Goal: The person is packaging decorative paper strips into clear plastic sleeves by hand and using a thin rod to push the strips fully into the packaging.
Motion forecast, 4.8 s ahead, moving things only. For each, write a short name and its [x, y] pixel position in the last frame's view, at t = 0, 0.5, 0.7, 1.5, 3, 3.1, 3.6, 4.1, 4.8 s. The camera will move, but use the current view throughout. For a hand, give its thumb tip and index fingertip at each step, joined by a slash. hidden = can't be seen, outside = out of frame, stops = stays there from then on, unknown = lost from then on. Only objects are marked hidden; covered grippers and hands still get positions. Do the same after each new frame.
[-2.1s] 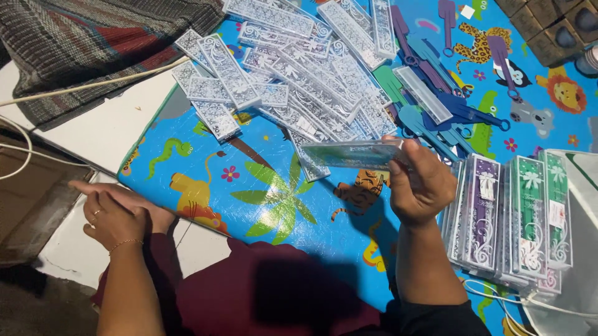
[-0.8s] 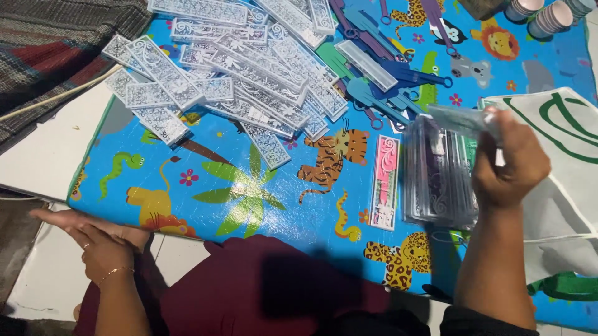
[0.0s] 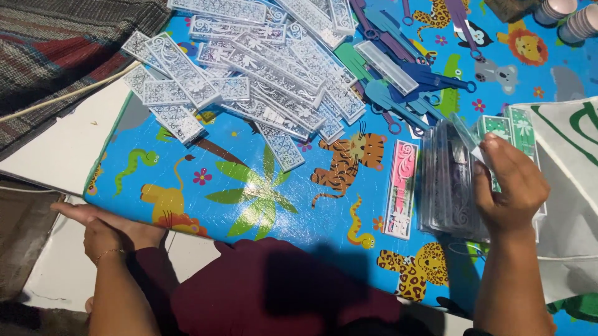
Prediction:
clear patterned case with green comb: [470, 145] [458, 151] [460, 153] [457, 152] [432, 169] stops
empty clear case with white floral pattern: [275, 77] [275, 77] [275, 77] [275, 77] [275, 77] [252, 78] [253, 79] [255, 84] [266, 82]
left hand: [88, 220]/[106, 223] [99, 218]/[50, 215] [85, 218]/[86, 243] [137, 141]/[132, 128] outside outside outside outside outside
right hand: [483, 162]/[487, 141] [469, 170]/[467, 153] [457, 190]/[448, 165] [447, 207]/[436, 178] [273, 100]/[278, 71] [272, 99]/[277, 71] [280, 98]/[281, 75] [291, 100]/[295, 73] [308, 107]/[313, 75]

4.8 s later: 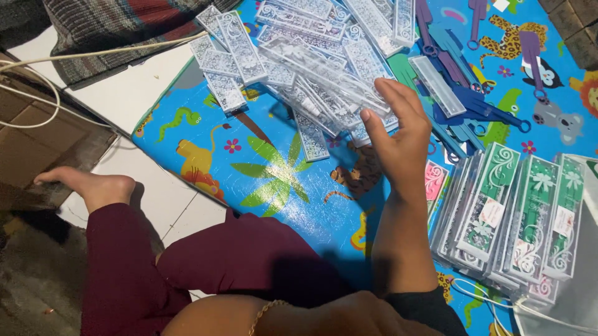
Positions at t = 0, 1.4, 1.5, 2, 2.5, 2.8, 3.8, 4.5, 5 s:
empty clear case with white floral pattern: [329, 82] [321, 111] [321, 110] [307, 91] [285, 103] [273, 99] [286, 106] [290, 107] [285, 100]
left hand: [38, 182]/[64, 183] [248, 107]/[242, 73] [247, 106]/[241, 75] [246, 101]/[259, 92] [267, 102]/[281, 83] [244, 102]/[268, 84] [242, 98]/[283, 87] [253, 98]/[290, 87] [255, 101]/[296, 82]
right hand: [363, 114]/[376, 84] [363, 147]/[365, 108] [362, 147]/[369, 102] [350, 132]/[362, 98] [341, 147]/[345, 119] [334, 295]/[307, 262] [319, 226]/[320, 185] [324, 169]/[326, 139] [325, 147]/[324, 151]

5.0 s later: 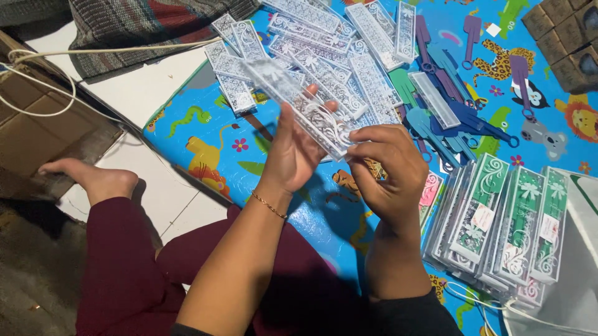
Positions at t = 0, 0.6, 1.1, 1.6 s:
left hand: [281, 104]/[316, 90] [296, 105]/[313, 89] [284, 104]/[307, 100] [284, 103]/[300, 96]
right hand: [347, 148]/[347, 152] [337, 153]/[344, 134] [335, 148]/[329, 135] [396, 120]/[396, 109]

